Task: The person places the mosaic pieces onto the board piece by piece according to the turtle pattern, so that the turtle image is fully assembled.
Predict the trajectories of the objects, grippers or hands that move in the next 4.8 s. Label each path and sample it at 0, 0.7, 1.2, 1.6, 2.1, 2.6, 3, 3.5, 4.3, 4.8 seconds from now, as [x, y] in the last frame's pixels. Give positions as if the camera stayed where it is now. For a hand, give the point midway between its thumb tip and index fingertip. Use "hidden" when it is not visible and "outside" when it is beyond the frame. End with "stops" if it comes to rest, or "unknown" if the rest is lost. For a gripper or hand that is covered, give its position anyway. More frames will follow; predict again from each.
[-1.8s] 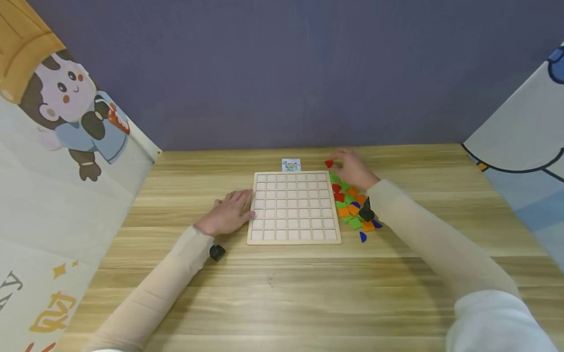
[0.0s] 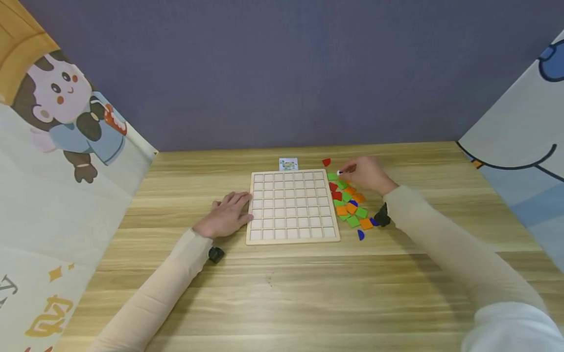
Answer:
white eye tile: [339, 173] hidden hidden [257, 185] [257, 185] [257, 186] [257, 186] [258, 186] [258, 186] [254, 193]
right hand: [343, 176] [272, 187] [259, 188] [260, 187] [264, 188] [262, 189] [261, 192] [261, 189] [258, 186] [275, 183]

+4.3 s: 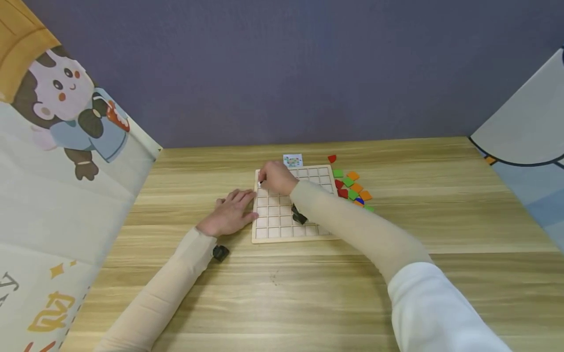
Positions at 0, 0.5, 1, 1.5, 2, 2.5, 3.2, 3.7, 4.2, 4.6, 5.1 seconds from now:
green square tile: [348, 181] [348, 181] [348, 181] [348, 181] [340, 198] [340, 195] [303, 195] [258, 212] [243, 217] stops
orange square tile: [353, 175] [353, 175] [353, 175] [353, 175] [348, 190] [346, 201] [344, 215] stops
right hand: [262, 183] [278, 181] [332, 179] [352, 197] [347, 194] [347, 193] [308, 195] [265, 211] [251, 217] [246, 222] [250, 222]

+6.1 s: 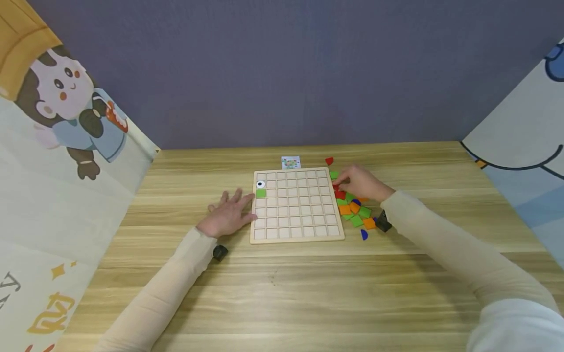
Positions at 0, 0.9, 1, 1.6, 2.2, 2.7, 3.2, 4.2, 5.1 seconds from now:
red quarter-circle tile: [337, 187] [335, 184] [335, 183] [277, 181] [269, 184] stops
green square tile: [334, 175] [334, 175] [334, 175] [334, 175] [334, 175] [334, 175] [334, 174] [334, 172] [270, 194]
right hand: [340, 187] [338, 186] [338, 185] [279, 182] [271, 185] [274, 189] [304, 167] [338, 175] [274, 196]

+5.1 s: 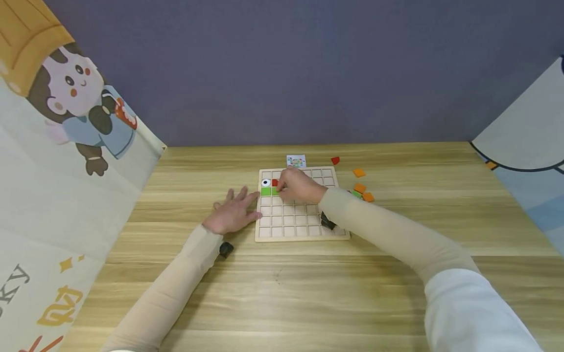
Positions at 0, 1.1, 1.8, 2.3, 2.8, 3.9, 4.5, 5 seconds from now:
green square tile: [356, 194] [356, 194] [356, 194] [352, 189] [327, 186] [276, 199] stops
right hand: [280, 194] [333, 182] [361, 197] [359, 193] [331, 190] [280, 204] [340, 184] [347, 195]

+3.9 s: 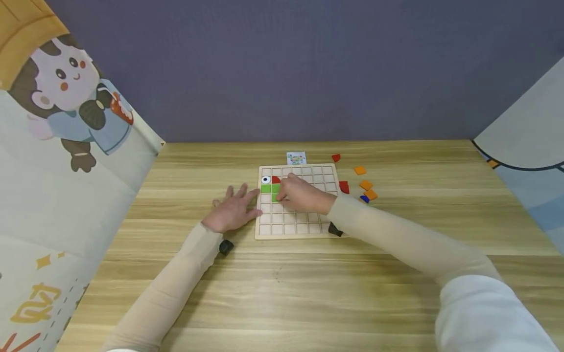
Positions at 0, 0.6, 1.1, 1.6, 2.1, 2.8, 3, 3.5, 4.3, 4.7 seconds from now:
red quarter-circle tile: [345, 190] [345, 190] [344, 190] [315, 195] [279, 206] stops
right hand: [281, 203] [342, 182] [348, 194] [316, 200] [280, 209] [281, 210] [297, 198] [347, 188] [347, 186] [346, 182]

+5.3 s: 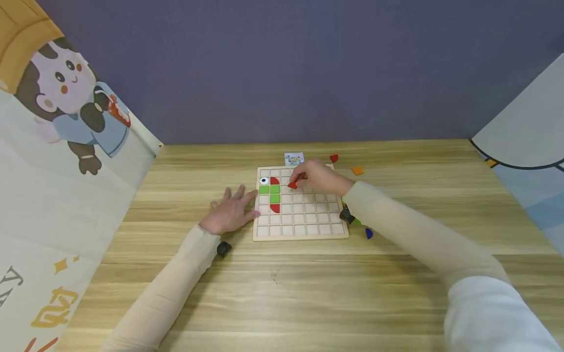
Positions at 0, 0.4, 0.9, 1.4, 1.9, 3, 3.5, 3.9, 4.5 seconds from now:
orange square tile: [363, 183] [363, 183] [363, 183] [363, 184] [363, 185] [293, 201] [285, 198] stops
right hand: [296, 185] [286, 188] [288, 188] [327, 170] [363, 184] [297, 202] [288, 202] [292, 199] [359, 174]

